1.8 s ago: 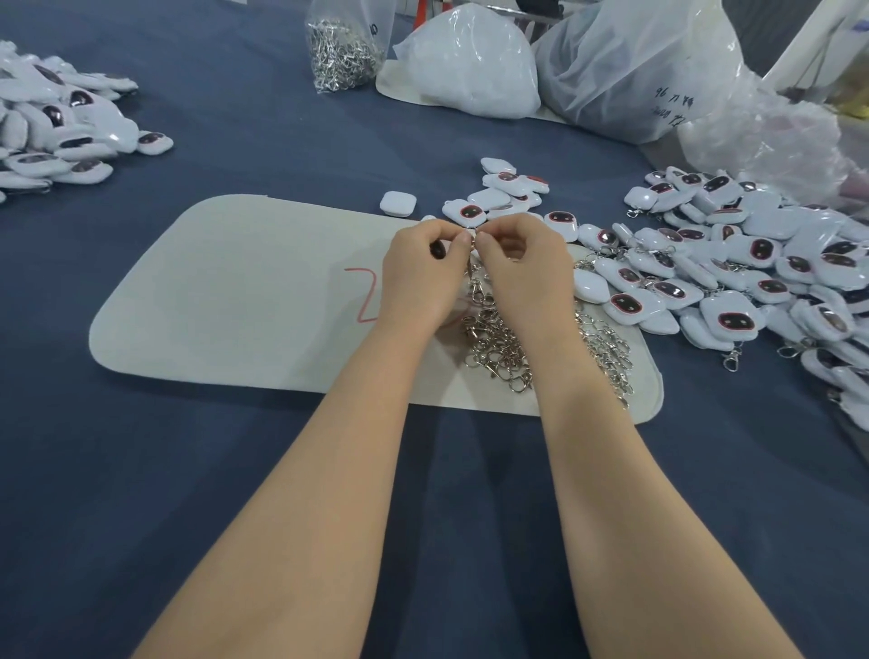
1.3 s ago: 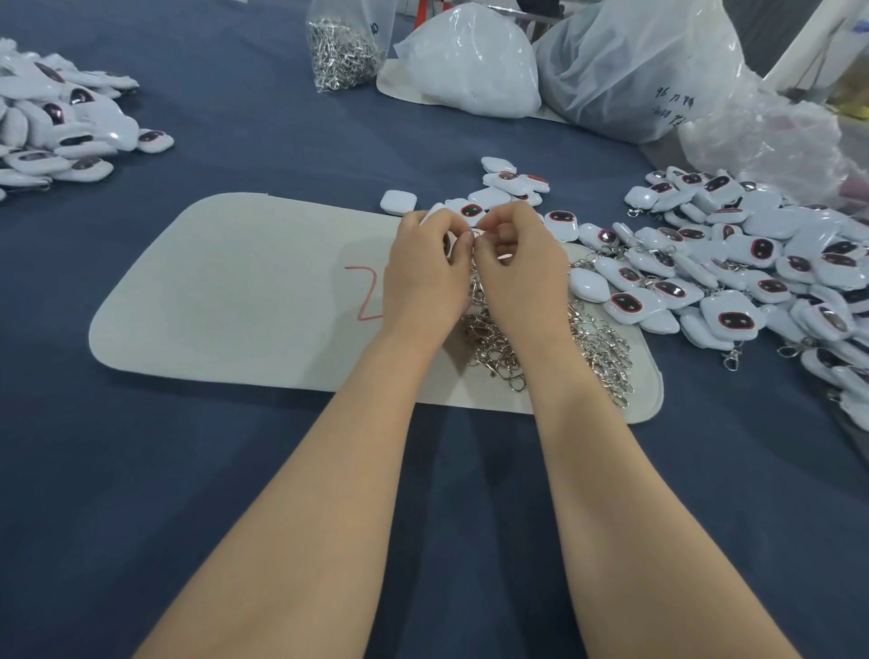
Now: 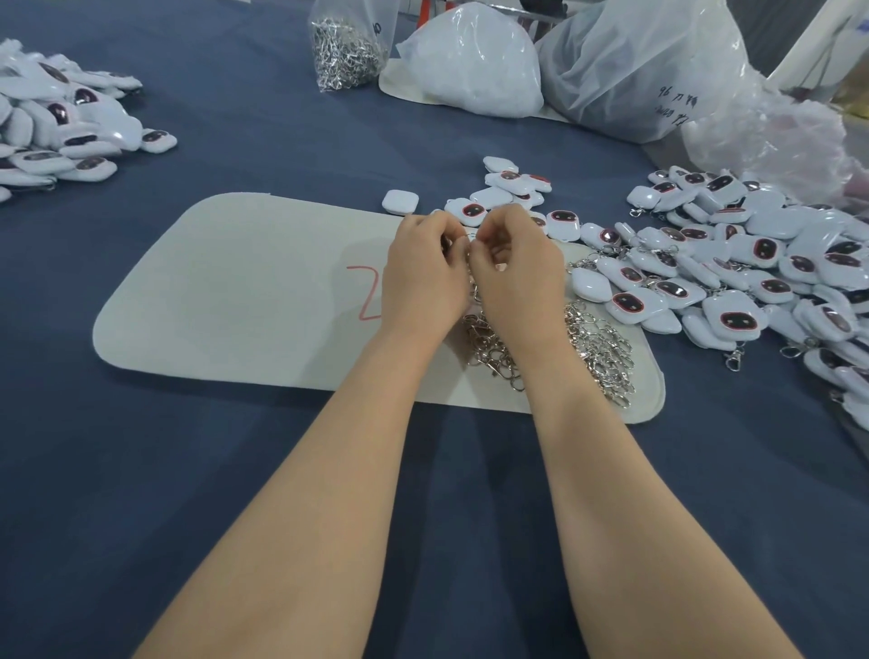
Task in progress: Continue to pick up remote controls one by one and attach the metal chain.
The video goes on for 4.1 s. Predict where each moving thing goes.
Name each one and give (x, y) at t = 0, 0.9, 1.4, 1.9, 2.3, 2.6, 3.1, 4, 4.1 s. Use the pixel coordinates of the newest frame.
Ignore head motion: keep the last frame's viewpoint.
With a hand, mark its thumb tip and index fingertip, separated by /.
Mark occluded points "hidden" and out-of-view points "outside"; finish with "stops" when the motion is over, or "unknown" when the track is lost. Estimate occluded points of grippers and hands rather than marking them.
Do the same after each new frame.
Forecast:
white remote fob with dark red button panel: (447, 242) (456, 240) (461, 239) (460, 240) (452, 235) (450, 223) (454, 238) (448, 224) (454, 226)
metal keychain clasp with ring: (471, 245) (483, 251) (486, 252) (486, 232) (484, 245) (476, 245) (480, 235) (470, 253) (473, 243)
left hand: (455, 237)/(465, 239) (469, 232)/(457, 218) (469, 232)/(466, 219) (451, 238)/(447, 243) (446, 220)/(440, 215) (444, 211)/(438, 194) (441, 231)/(445, 232) (432, 212)/(429, 210) (435, 217)/(441, 220)
right hand: (480, 248)/(477, 243) (496, 249)/(492, 248) (500, 251)/(490, 245) (495, 229)/(487, 216) (499, 236)/(487, 233) (488, 236)/(480, 224) (486, 229)/(485, 224) (478, 239)/(475, 231) (480, 231)/(478, 226)

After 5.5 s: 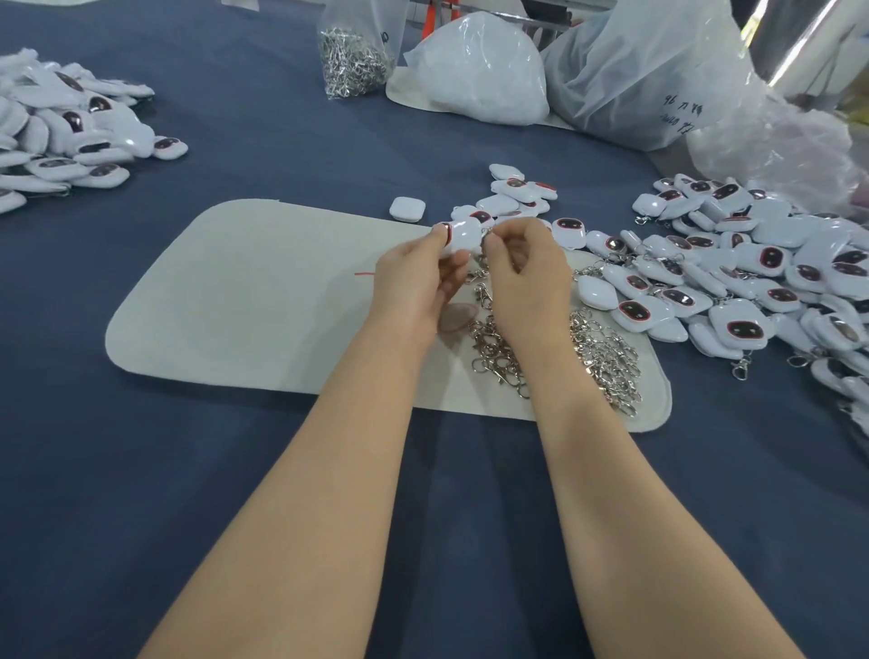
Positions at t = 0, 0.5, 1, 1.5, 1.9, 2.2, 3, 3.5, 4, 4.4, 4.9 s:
white remote fob with dark red button panel: (460, 236) (460, 237) (460, 221) (461, 230) (545, 200) (600, 218) (754, 270) stops
white remote fob with dark red button panel: hidden hidden hidden hidden (497, 254) (497, 254) (513, 239) (440, 225) (427, 237) (424, 236) (448, 232)
metal keychain clasp with ring: (483, 250) (486, 242) (479, 256) (483, 257) (519, 230) hidden hidden hidden hidden hidden hidden
metal keychain clasp with ring: hidden hidden hidden hidden hidden (473, 276) (473, 276) (465, 274) (467, 284) (466, 282) (491, 254)
left hand: (445, 230)/(456, 237) (449, 228)/(456, 234) (456, 210)/(464, 202) (457, 215)/(462, 214) (456, 205)/(440, 194) (427, 227)/(423, 212) (443, 222)/(451, 220) (428, 232)/(450, 226) (422, 239)/(421, 204) (421, 237)/(434, 207) (484, 238)/(493, 246)
right hand: (490, 237)/(489, 232) (495, 227)/(490, 226) (495, 243)/(486, 248) (498, 240)/(490, 236) (541, 218)/(526, 238) (585, 241)/(593, 211) (508, 225)/(526, 229) (473, 272)/(461, 257) (493, 278)/(476, 270) (476, 276)/(472, 275) (496, 233)/(488, 228)

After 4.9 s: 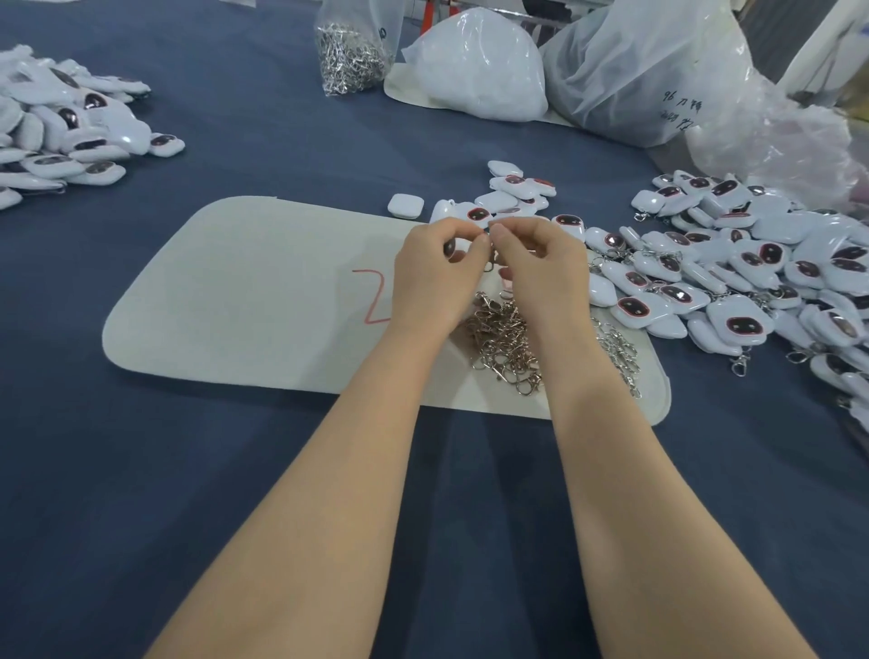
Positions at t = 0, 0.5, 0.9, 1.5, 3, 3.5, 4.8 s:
white remote fob with dark red button panel: (445, 228) (442, 227) (442, 225) (437, 225) (437, 227) (437, 219) (461, 246)
left hand: (482, 234)/(490, 242) (474, 235)/(483, 242) (468, 235)/(480, 241) (468, 238)/(476, 240) (462, 234)/(472, 241) (457, 232)/(467, 237) (475, 237)/(462, 226)
right hand: (494, 229)/(486, 224) (493, 240)/(486, 229) (487, 246)/(483, 237) (492, 239)/(488, 235) (483, 240)/(485, 231) (481, 244)/(483, 236) (502, 248)/(495, 246)

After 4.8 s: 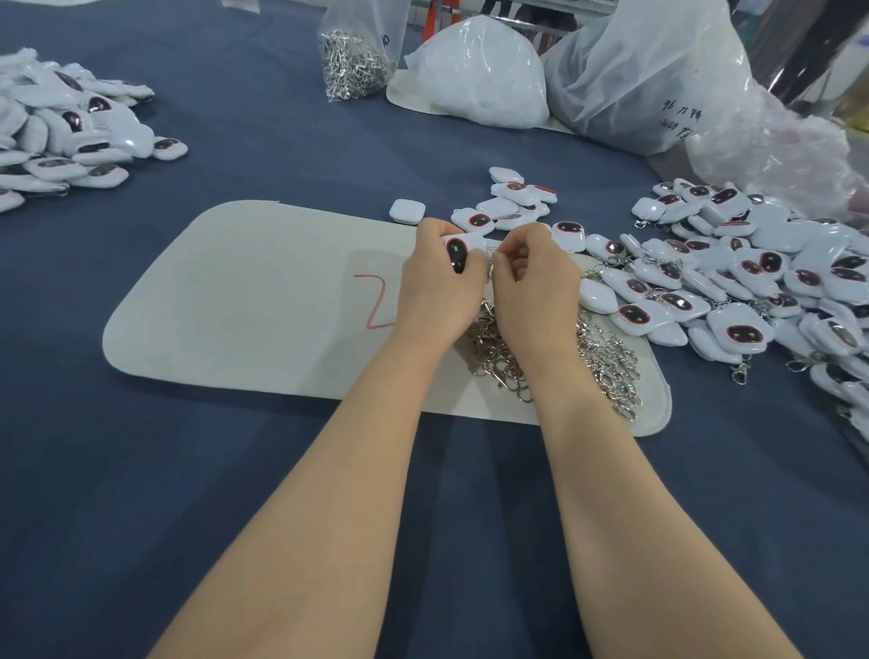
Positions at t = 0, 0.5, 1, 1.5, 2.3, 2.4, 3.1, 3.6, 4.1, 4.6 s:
white remote fob with dark red button panel: (464, 253) (464, 248) (467, 253) (463, 236) (465, 243) (463, 241) (462, 242) (458, 231) (463, 239) (467, 225)
metal keychain clasp with ring: (492, 261) (491, 258) (496, 255) (492, 251) (497, 250) (494, 251) (488, 247) (487, 247) (490, 230) (488, 251)
left hand: (478, 244)/(464, 232) (474, 241)/(464, 232) (462, 247)/(464, 243) (462, 225)/(462, 215) (457, 233)/(459, 230) (456, 230)/(456, 225) (449, 233)/(453, 239) (446, 219)/(454, 215) (452, 236)/(453, 244) (469, 215)/(476, 202)
right hand: (504, 255)/(498, 253) (501, 251)/(495, 241) (511, 245)/(497, 236) (503, 249)/(491, 236) (507, 236)/(502, 237) (507, 236)/(500, 238) (501, 242)/(492, 246) (493, 244)/(486, 241) (498, 225)/(492, 228) (503, 247)/(495, 257)

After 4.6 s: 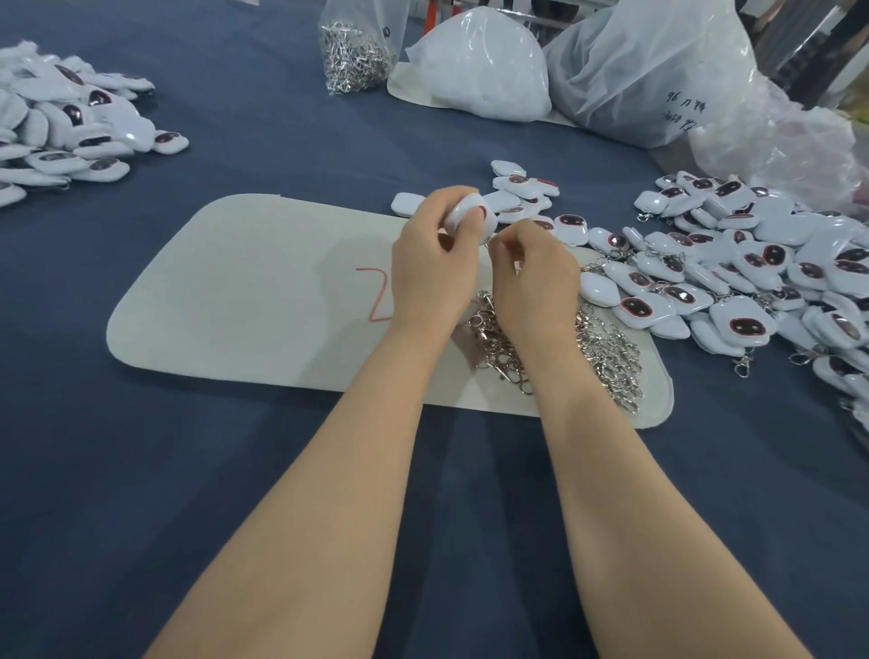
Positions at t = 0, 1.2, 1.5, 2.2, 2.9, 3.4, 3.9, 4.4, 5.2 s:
white remote fob with dark red button panel: (468, 217) (469, 232) (462, 224) (455, 227) (465, 217) (642, 195) (750, 317) stops
white remote fob with dark red button panel: hidden hidden hidden hidden hidden (543, 252) (519, 263) (477, 215) (461, 235)
metal keychain clasp with ring: (489, 243) (493, 242) (493, 255) (472, 243) (486, 264) (588, 150) hidden hidden hidden
left hand: (470, 207)/(477, 194) (463, 235)/(471, 239) (446, 212)/(451, 215) (439, 223)/(448, 226) (460, 206)/(468, 195) (434, 202)/(438, 200) (433, 214)/(441, 216) (486, 212)/(491, 245) (453, 230)/(453, 225)
right hand: (504, 240)/(496, 250) (501, 217)/(495, 215) (504, 229)/(495, 232) (482, 234)/(480, 227) (495, 240)/(486, 240) (603, 203)/(590, 209) (502, 261)/(519, 236) (506, 221)/(503, 224) (496, 261)/(501, 262)

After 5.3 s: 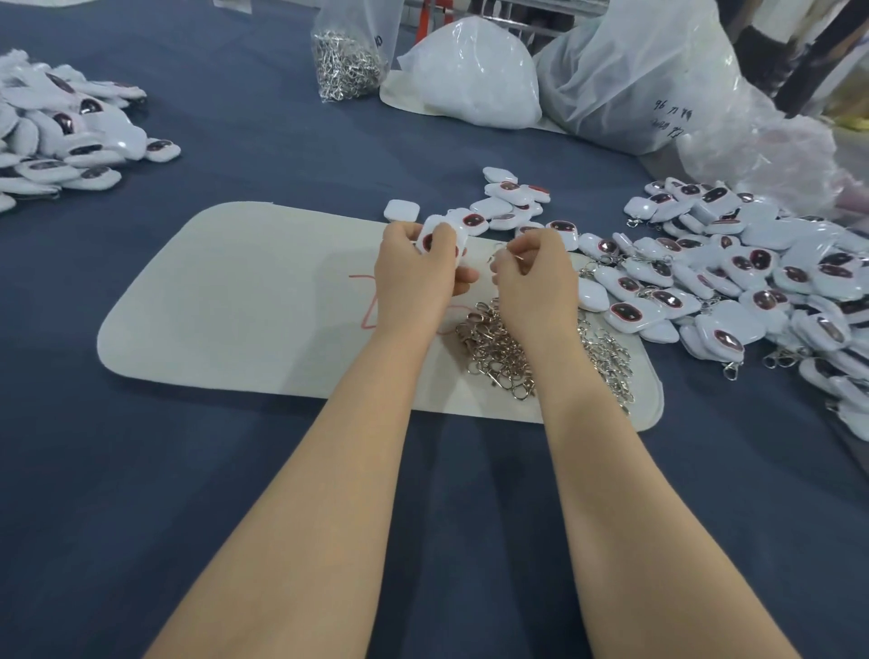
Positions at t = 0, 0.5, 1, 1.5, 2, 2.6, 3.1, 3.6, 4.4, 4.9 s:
metal keychain clasp with ring: (496, 261) (486, 247) (480, 246) (471, 262) (473, 248) (473, 245) (473, 243) (474, 244) (479, 245) hidden
left hand: (438, 235)/(434, 230) (480, 240)/(484, 247) (471, 240)/(479, 243) (462, 238)/(471, 244) (462, 242)/(472, 248) (461, 242)/(466, 244) (456, 241)/(461, 243) (458, 243)/(469, 244) (461, 243)/(470, 243) (460, 240)/(463, 242)
right hand: (505, 249)/(507, 243) (491, 245)/(489, 233) (482, 246)/(483, 231) (479, 243)/(472, 235) (477, 252)/(478, 244) (481, 248)/(483, 239) (477, 249)/(482, 240) (479, 253)/(481, 243) (483, 252)/(487, 243) (483, 250)/(468, 239)

